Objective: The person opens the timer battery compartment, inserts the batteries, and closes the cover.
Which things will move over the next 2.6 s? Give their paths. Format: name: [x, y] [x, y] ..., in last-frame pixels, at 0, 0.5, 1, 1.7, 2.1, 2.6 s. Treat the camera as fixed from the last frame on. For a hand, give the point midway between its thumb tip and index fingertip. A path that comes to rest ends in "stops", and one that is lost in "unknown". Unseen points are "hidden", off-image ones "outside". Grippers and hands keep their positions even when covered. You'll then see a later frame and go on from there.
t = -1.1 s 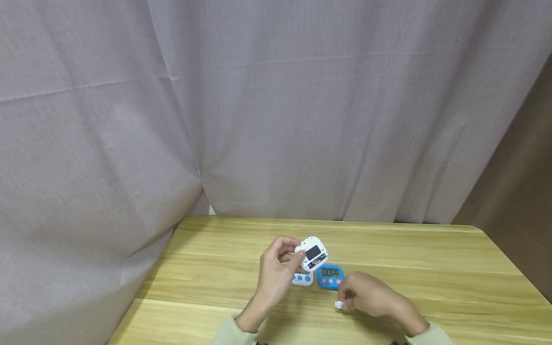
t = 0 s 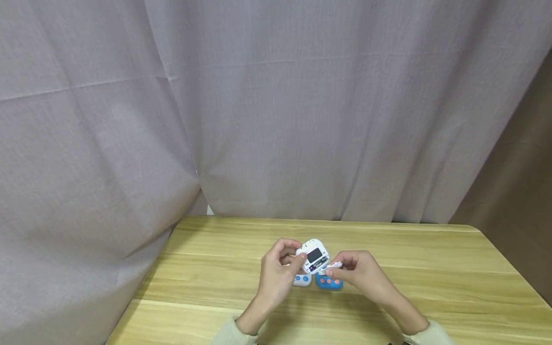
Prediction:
right hand: [336, 272] [334, 269] [330, 263] stops

